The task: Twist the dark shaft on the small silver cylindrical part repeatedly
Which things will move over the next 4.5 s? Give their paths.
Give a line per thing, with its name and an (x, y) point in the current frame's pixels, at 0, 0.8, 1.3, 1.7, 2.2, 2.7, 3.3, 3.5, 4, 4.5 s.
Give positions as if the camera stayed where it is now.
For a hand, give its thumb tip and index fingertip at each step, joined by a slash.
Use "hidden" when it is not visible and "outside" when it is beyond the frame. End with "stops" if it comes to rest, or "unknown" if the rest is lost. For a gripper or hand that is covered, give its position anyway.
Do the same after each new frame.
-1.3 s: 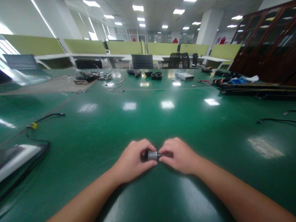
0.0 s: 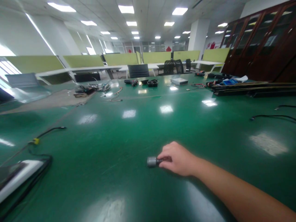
right hand: (158, 166)/(156, 163) (159, 168)/(157, 165) (159, 168)/(157, 165) (159, 167)/(157, 164) (159, 169)/(159, 165) (160, 168)/(160, 165) (164, 167)/(164, 165) (165, 166)/(165, 164) (173, 163)/(175, 161) (171, 163)/(172, 161)

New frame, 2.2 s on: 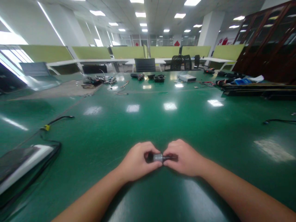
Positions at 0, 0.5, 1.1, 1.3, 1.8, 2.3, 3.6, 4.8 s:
right hand: (165, 164)/(164, 161) (165, 164)/(165, 161) (169, 163)/(170, 161) (170, 162)/(171, 160) (179, 160)/(180, 158) (176, 160)/(178, 158) (167, 161)/(165, 159) (173, 160)/(173, 158)

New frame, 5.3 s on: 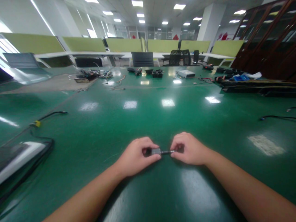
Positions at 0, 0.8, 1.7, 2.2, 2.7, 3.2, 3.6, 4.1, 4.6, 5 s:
right hand: (173, 156)/(174, 154) (174, 154)/(174, 152) (163, 156)/(162, 154) (163, 157)/(162, 155) (166, 157)/(163, 155) (165, 158)/(165, 155) (167, 156)/(167, 154) (170, 156)/(170, 154) (176, 155)/(176, 152) (176, 155)/(176, 152)

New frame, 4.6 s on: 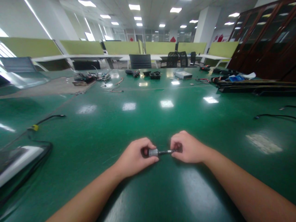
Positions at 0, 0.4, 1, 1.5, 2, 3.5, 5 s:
right hand: (174, 154)/(174, 152) (174, 155)/(174, 152) (163, 158)/(161, 154) (162, 155)/(160, 153) (162, 157)/(159, 154) (164, 157)/(162, 154) (164, 155)/(163, 153)

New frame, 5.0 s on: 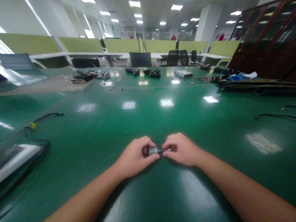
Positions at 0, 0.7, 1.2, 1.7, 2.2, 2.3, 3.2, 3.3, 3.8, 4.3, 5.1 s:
right hand: (165, 155)/(164, 153) (162, 156)/(160, 154) (162, 158)/(159, 155) (163, 157)/(161, 156) (163, 158)/(163, 155) (164, 158)/(164, 155) (175, 152)/(175, 151) (176, 151)/(176, 150) (163, 158)/(162, 154) (162, 157)/(160, 154) (164, 157)/(163, 155)

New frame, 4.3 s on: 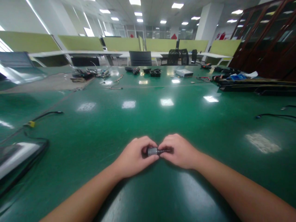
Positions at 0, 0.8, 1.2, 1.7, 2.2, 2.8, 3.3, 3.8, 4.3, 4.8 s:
right hand: (161, 156)/(159, 153) (164, 156)/(162, 154) (166, 155)/(164, 154) (171, 154)/(169, 153) (178, 150)/(176, 150) (167, 155)/(166, 153) (163, 157)/(160, 154) (162, 156)/(159, 153) (163, 156)/(161, 154) (164, 157)/(164, 154)

